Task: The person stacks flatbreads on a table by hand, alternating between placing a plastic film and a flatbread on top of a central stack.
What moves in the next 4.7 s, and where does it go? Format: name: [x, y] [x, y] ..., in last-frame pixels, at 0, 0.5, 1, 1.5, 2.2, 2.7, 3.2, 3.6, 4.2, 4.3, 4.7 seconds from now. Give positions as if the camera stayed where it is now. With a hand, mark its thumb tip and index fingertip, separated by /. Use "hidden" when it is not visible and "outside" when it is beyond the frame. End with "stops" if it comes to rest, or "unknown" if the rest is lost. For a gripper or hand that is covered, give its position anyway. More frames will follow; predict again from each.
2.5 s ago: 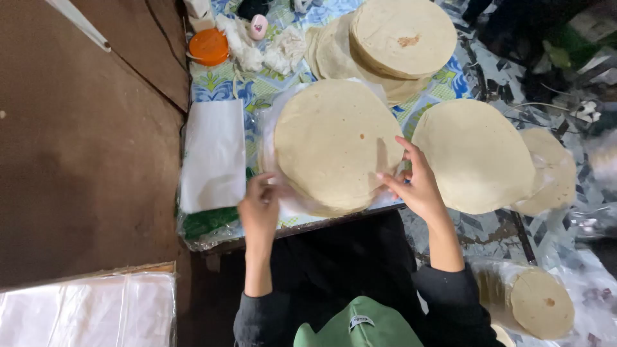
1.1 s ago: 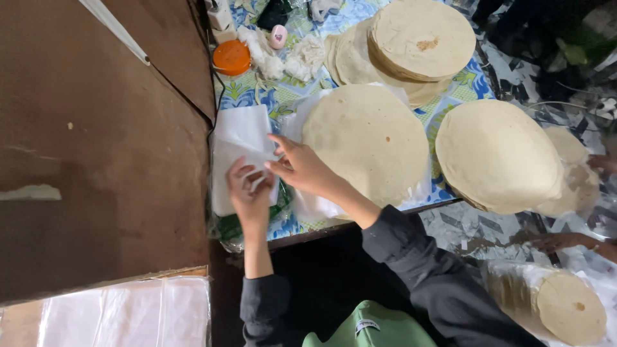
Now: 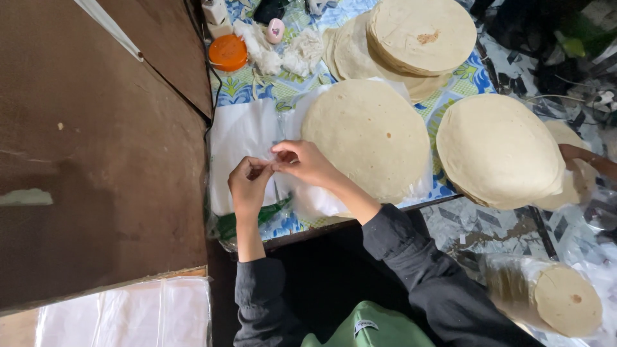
translucent plastic film: [249, 154] [251, 149] [261, 148] [354, 142] [359, 142] [357, 143] [357, 149] stops
left hand: [273, 164]/[268, 165] [236, 171]/[221, 158] [275, 174]/[272, 157] [270, 166]/[269, 157] [324, 170]/[303, 169] [308, 170]/[300, 178] [313, 194]/[306, 192] [356, 140]/[348, 116] [376, 150]/[335, 110] [377, 150]/[336, 110] [374, 145]/[336, 109]
right hand: [274, 168]/[271, 154] [278, 163]/[272, 152] [285, 157]/[276, 141] [430, 130]/[422, 113] [421, 148]/[429, 122] [425, 160]/[430, 135] [424, 182]/[427, 152] [362, 130]/[354, 108] [437, 144]/[457, 121] [440, 150]/[466, 129] [437, 171]/[455, 142]

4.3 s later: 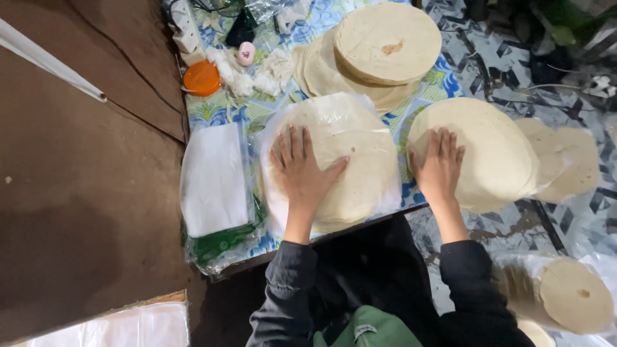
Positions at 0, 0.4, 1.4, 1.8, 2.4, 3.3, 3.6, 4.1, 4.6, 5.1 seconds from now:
round flatbread with brown spots: [474, 153] [474, 153] [472, 148] [488, 145] [463, 162] [328, 148] [329, 161] stops
left hand: [346, 158]/[302, 124] [343, 153]/[302, 123] [344, 153]/[304, 124] [346, 154]/[305, 125] [345, 161]/[304, 130] [279, 164]/[282, 159] [285, 162]/[284, 163] [286, 160]/[279, 167] [230, 203]/[218, 197] [230, 194]/[228, 185]
right hand: [413, 151]/[435, 128] [412, 172]/[425, 142] [439, 159]/[437, 156] [503, 158]/[496, 156] [524, 132]/[521, 134] [391, 119]/[388, 112] [379, 131]/[377, 126] [376, 122]/[376, 118] [423, 128]/[426, 115] [391, 140]/[383, 133]

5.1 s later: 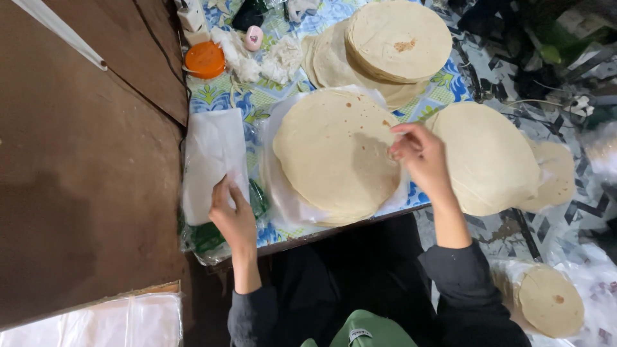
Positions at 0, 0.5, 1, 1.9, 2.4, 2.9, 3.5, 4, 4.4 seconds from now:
translucent plastic film: [215, 164] [305, 132] [302, 185] [337, 215] [337, 138] [335, 146] [335, 156] stops
left hand: [231, 184]/[229, 175] [326, 209]/[330, 190] [299, 188]/[300, 174] [340, 225]/[347, 203] [278, 138]/[276, 149] [275, 143]/[276, 160] [287, 199]/[289, 207] [277, 177]/[256, 165] [339, 146]/[291, 123]
right hand: [400, 140]/[393, 132] [344, 174]/[330, 153] [350, 192]/[326, 160] [370, 213]/[337, 171] [394, 123]/[397, 97] [389, 121]/[402, 101] [407, 167]/[405, 148] [403, 144]/[399, 130] [360, 134]/[369, 109]

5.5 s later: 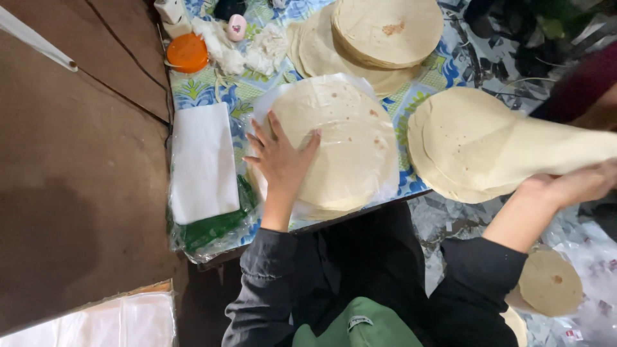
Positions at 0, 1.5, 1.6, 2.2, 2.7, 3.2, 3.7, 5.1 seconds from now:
round pale flatbread: [540, 154] [330, 138] [327, 138] [335, 142] stops
translucent plastic film: hidden [201, 158] [201, 158] [201, 158] [207, 154] [220, 142] [238, 148] [313, 142]
left hand: [318, 134]/[267, 112] [276, 133]/[273, 137] [273, 135]/[268, 141] [238, 182]/[194, 184] [221, 185]/[191, 182] [225, 172]/[203, 160] [245, 180]/[231, 178] [260, 149]/[257, 133]
right hand: [610, 159]/[601, 135] [383, 113]/[378, 106] [378, 115]/[378, 107] [373, 135]/[389, 101] [361, 144]/[364, 119] [288, 185]/[278, 161] [262, 162]/[259, 148] [329, 146]/[314, 111]

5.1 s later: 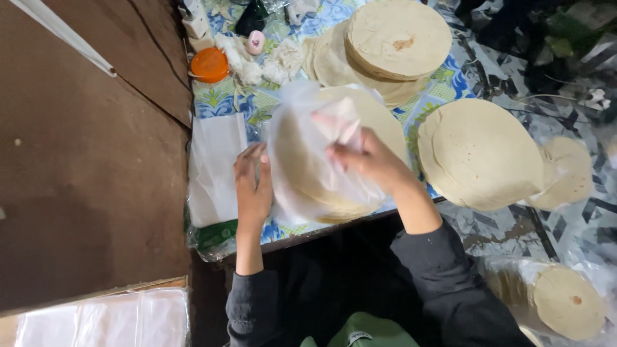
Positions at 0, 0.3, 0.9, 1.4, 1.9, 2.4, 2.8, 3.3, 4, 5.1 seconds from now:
translucent plastic film: [316, 151] [312, 138] [334, 154] [334, 151] [329, 153] [321, 154] [334, 149] [335, 150] [340, 130] [329, 154]
left hand: [266, 158]/[263, 144] [263, 170]/[271, 156] [279, 153]/[279, 160] [282, 153]/[279, 165] [264, 156]/[266, 156] [208, 179]/[203, 155] [265, 185]/[254, 167] [274, 159]/[256, 134] [305, 155]/[291, 134] [286, 186]/[286, 191]
right hand: [331, 155]/[317, 122] [364, 184]/[331, 132] [393, 129]/[395, 112] [392, 136]/[397, 116] [389, 140]/[392, 120] [394, 150]/[376, 120] [402, 152]/[383, 105] [387, 123]/[368, 99] [408, 143]/[409, 77] [402, 165]/[399, 137]

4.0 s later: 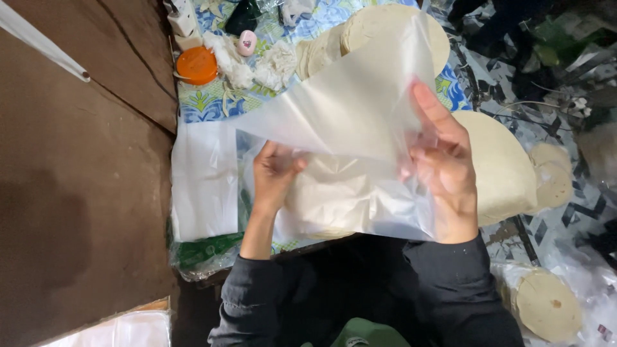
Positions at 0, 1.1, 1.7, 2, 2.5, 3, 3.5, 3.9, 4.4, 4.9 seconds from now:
translucent plastic film: [347, 140] [336, 160] [334, 172] stops
round pale flatbread: [484, 166] [484, 166] [484, 166] [484, 166] [479, 166] [484, 165] [485, 166] [489, 164] [486, 162] [570, 171]
left hand: [306, 162]/[291, 138] [284, 191]/[283, 197] [338, 153]/[336, 131] [352, 168]/[313, 130] [351, 165]/[315, 130] [351, 163]/[316, 129] [350, 163]/[316, 129] [349, 163]/[314, 128] [349, 163]/[314, 129] [344, 160]/[319, 128]
right hand: [417, 156]/[421, 88] [404, 173]/[401, 144] [347, 149]/[341, 124] [382, 143]/[391, 127] [434, 149]/[442, 139] [460, 145]/[463, 147] [429, 156]/[444, 150] [480, 155]/[482, 156] [465, 155]/[464, 151] [612, 181]/[600, 163]

